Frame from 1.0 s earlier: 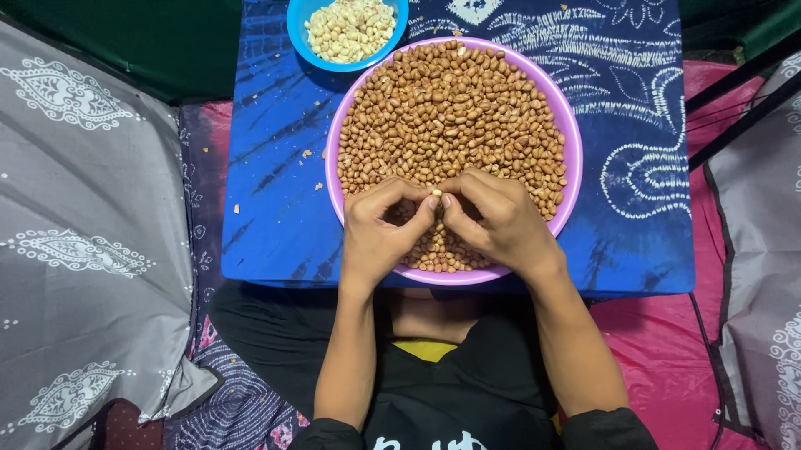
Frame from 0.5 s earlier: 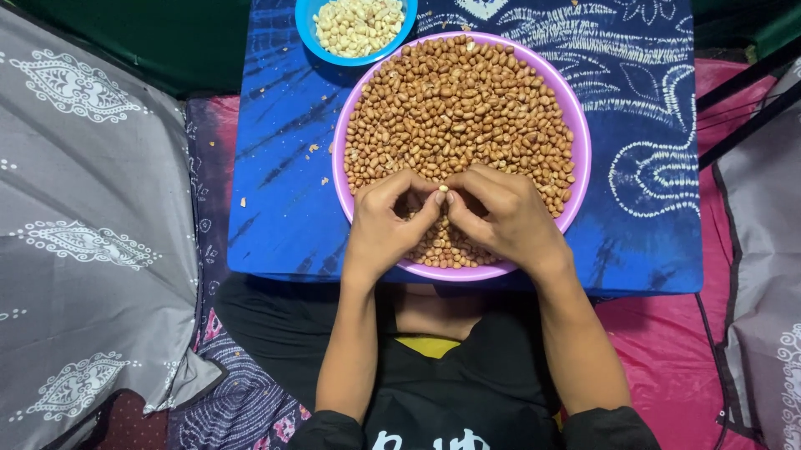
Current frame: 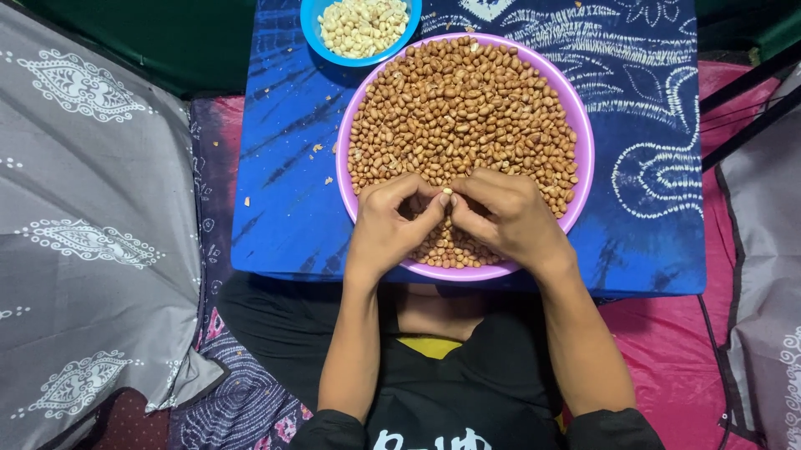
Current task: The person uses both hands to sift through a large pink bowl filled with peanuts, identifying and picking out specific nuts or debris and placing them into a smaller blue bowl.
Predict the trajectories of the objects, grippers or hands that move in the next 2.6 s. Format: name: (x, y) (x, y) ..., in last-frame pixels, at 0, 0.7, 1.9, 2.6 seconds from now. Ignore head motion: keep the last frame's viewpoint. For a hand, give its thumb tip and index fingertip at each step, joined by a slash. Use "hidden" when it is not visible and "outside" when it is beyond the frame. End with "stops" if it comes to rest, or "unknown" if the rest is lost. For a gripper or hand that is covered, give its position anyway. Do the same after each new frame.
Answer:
right hand: (452, 199)/(451, 195) (456, 193)/(448, 192) (467, 184)/(463, 197) (457, 189)/(451, 189)

